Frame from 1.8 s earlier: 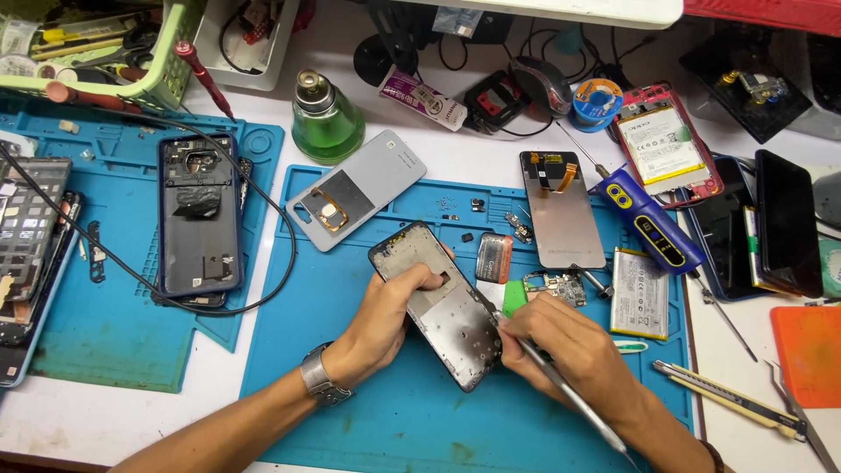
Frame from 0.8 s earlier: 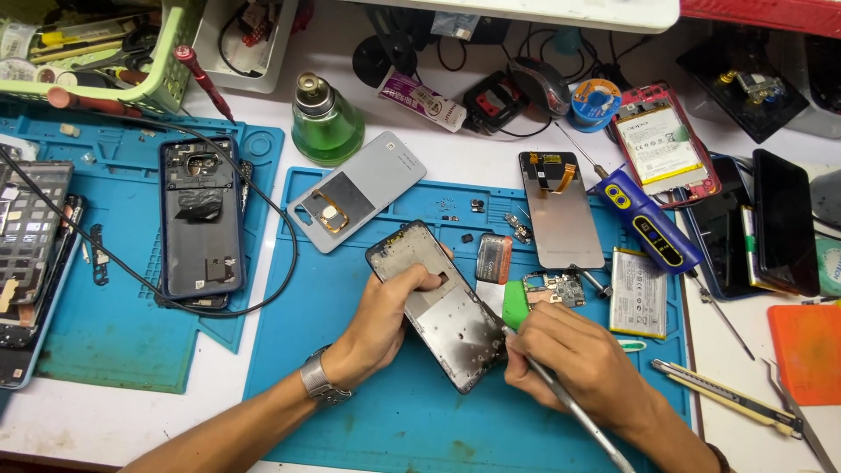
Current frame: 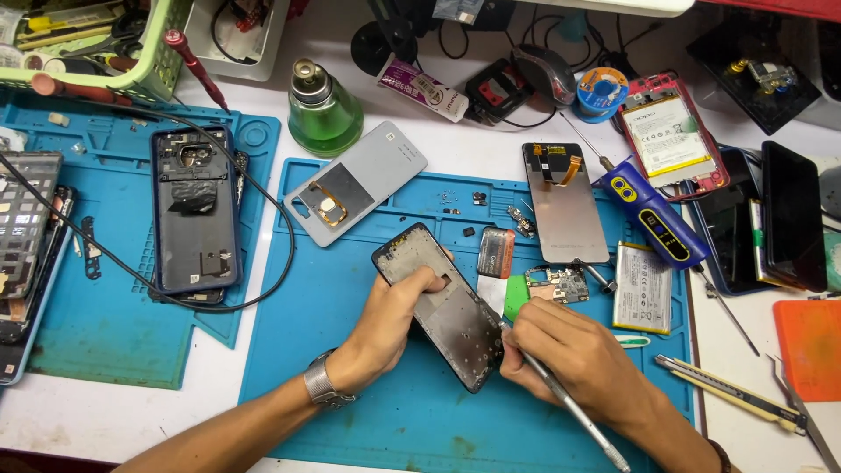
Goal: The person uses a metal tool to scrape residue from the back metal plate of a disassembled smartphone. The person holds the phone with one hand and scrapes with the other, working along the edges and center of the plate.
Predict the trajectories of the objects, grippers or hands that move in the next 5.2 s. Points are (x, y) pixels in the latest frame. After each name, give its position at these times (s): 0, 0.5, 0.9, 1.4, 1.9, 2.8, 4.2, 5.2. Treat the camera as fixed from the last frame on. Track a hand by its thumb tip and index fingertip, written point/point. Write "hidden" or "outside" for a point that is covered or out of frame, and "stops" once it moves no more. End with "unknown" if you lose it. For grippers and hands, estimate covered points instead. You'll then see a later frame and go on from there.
smartphone frame with metal plate: (440, 306) (441, 308) (442, 308) (442, 308) (442, 311) (460, 344) (432, 276) (432, 280)
silver metal scraping knife: (561, 393) (561, 391) (561, 387) (564, 389) (564, 388) (548, 370) (578, 356) (556, 357)
left hand: (437, 279)/(417, 288) (439, 280)/(411, 291) (440, 279)/(412, 292) (440, 278)/(411, 295) (440, 282)/(414, 294) (463, 309)/(451, 316) (419, 250)/(448, 229) (458, 280)/(471, 261)
right hand: (506, 338)/(518, 351) (505, 337)/(514, 348) (505, 336)/(515, 347) (506, 340)/(514, 348) (507, 339)/(514, 347) (494, 327)/(501, 324) (522, 316)/(530, 308) (504, 320)/(512, 314)

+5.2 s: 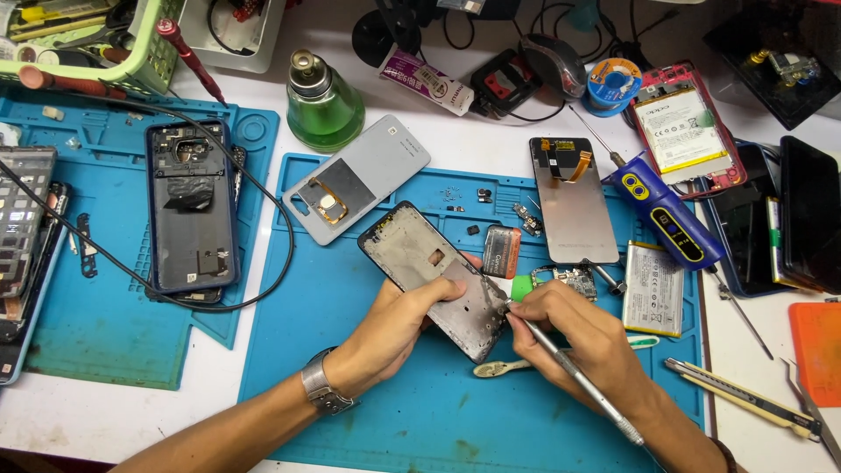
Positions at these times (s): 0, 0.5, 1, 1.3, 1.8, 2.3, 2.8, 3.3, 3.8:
left hand: (462, 282)/(476, 261) (466, 290)/(474, 276) (468, 298)/(480, 278) (455, 276)/(464, 246) (460, 277)/(470, 250) (461, 284)/(460, 264) (470, 288)/(468, 268) (463, 283)/(461, 260) (461, 285)/(467, 258)

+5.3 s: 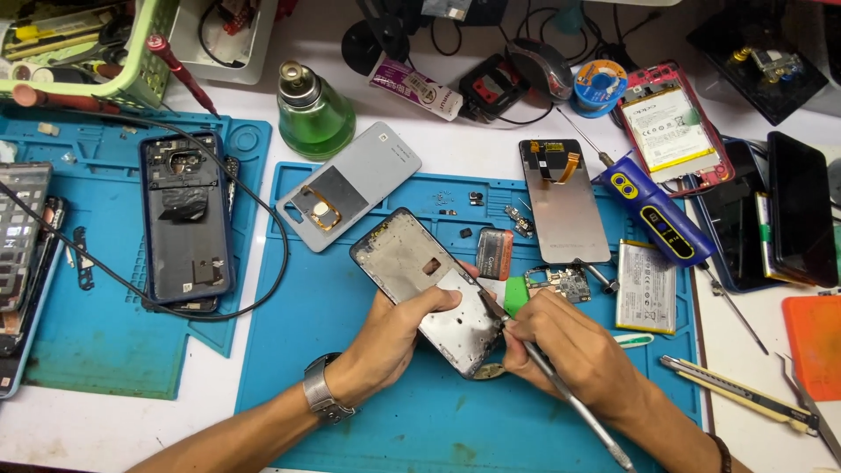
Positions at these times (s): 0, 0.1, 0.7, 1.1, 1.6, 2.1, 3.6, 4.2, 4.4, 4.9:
silver metal scraping knife: (553, 377) (553, 376) (555, 380) (562, 388) (584, 374) (579, 373) (586, 379) (573, 370) (581, 378) (584, 383)
left hand: (457, 294)/(456, 267) (458, 294)/(465, 266) (463, 296)/(471, 269) (463, 299)/(471, 272) (455, 289)/(453, 261) (456, 292)/(470, 265) (455, 296)/(471, 268) (459, 297)/(474, 271) (459, 296)/(474, 272) (463, 303)/(481, 277)
right hand: (504, 336)/(515, 336) (501, 331)/(509, 327) (500, 330)/(507, 327) (508, 335)/(513, 334) (522, 331)/(529, 316) (511, 332)/(517, 321) (513, 331)/(527, 325) (506, 329)/(517, 321) (507, 332)/(521, 326) (509, 335)/(523, 330)

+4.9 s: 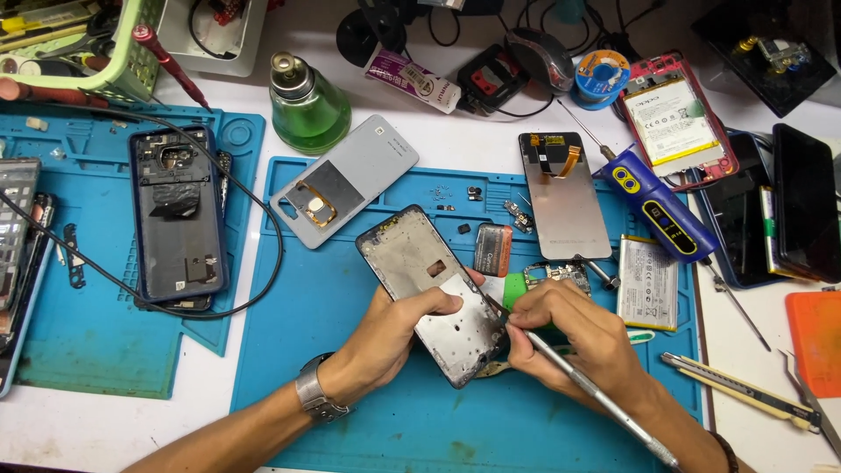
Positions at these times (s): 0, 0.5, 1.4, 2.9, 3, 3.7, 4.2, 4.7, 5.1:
smartphone frame with metal plate: (432, 296) (436, 308) (444, 313) (452, 328) (457, 335) (463, 343) (464, 344) (463, 342) (460, 326)
silver metal scraping knife: (582, 381) (577, 383) (566, 374) (578, 390) (569, 372) (574, 381) (576, 388) (579, 384) (590, 360)
left hand: (459, 299)/(477, 273) (465, 312)/(482, 285) (469, 319)/(466, 304) (478, 334)/(479, 316) (482, 341)/(484, 329) (486, 350)/(480, 340) (485, 353)/(486, 338) (483, 349)/(485, 332) (491, 331)/(506, 286)
right hand: (506, 332)/(520, 327) (502, 330)/(517, 326) (497, 325)/(510, 321) (502, 330)/(520, 337) (498, 321)/(511, 317) (501, 324)/(517, 325) (500, 330)/(516, 332) (505, 329)/(518, 332) (511, 320)/(524, 306)

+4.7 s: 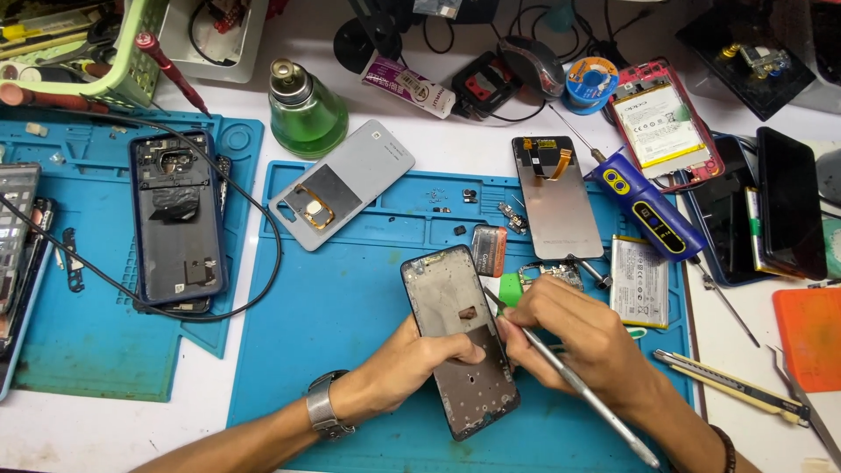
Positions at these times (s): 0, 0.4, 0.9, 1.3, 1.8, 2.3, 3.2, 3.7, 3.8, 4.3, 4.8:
smartphone frame with metal plate: (460, 342) (457, 325) (457, 339) (457, 340) (459, 341) (462, 348) (461, 348) (459, 347) (459, 347) (434, 311) (413, 292)
silver metal scraping knife: (573, 380) (583, 356) (568, 365) (567, 365) (561, 362) (562, 378) (554, 380) (556, 383) (556, 375) (599, 391) (604, 382)
green and white toothbrush: (635, 334) (635, 334) (635, 334) (635, 334) (635, 334) (635, 334) (635, 334) (635, 334) (635, 334) (635, 334) (544, 350)
left hand: (480, 348)/(482, 332) (488, 329)/(501, 286) (478, 315)/(489, 256) (477, 315)/(490, 257) (479, 318)/(492, 262) (481, 323)/(499, 272) (480, 325)/(499, 274) (478, 324)/(496, 274) (477, 320)/(496, 274) (450, 287)/(464, 230) (396, 220)/(434, 192)
right hand: (501, 327)/(513, 330) (507, 318)/(519, 304) (506, 324)/(517, 320) (504, 321)/(518, 322) (503, 320)/(516, 319) (503, 327)/(517, 325) (499, 328)/(508, 322) (502, 337)/(511, 336) (500, 328)/(510, 323) (521, 349)/(511, 321) (543, 368)/(536, 352)

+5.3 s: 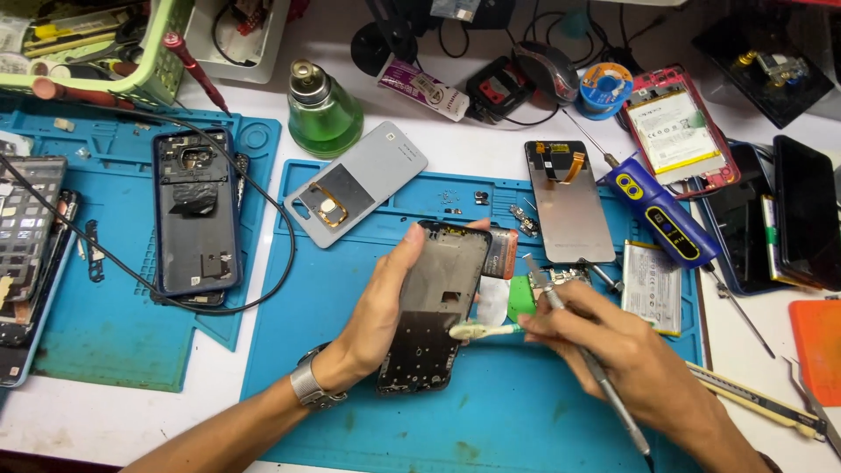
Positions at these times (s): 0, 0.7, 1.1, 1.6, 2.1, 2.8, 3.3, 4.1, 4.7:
smartphone frame with metal plate: (434, 306) (409, 273) (406, 253) (410, 265) (439, 299) (466, 367) (458, 359) (449, 364) (451, 371)
silver metal scraping knife: (587, 356) (599, 379) (592, 359) (611, 373) (592, 357) (590, 361) (572, 364) (584, 351) (615, 348)
green and white toothbrush: (526, 327) (528, 354) (555, 325) (551, 319) hidden hidden hidden hidden (533, 299)
left hand: (408, 245)/(427, 225) (352, 200)/(443, 229) (395, 217)/(430, 204) (447, 287)/(440, 269) (485, 321)/(459, 249) (494, 293)/(541, 279) (471, 270)/(533, 284) (473, 277)/(527, 352) (475, 285)/(527, 369)
right hand: (540, 341)/(526, 326) (541, 370)/(524, 352) (541, 334)/(545, 309) (570, 323)/(551, 291) (540, 317)/(537, 310) (540, 330)/(531, 290) (524, 343)/(539, 328) (535, 336)/(549, 328) (553, 324)/(560, 305)

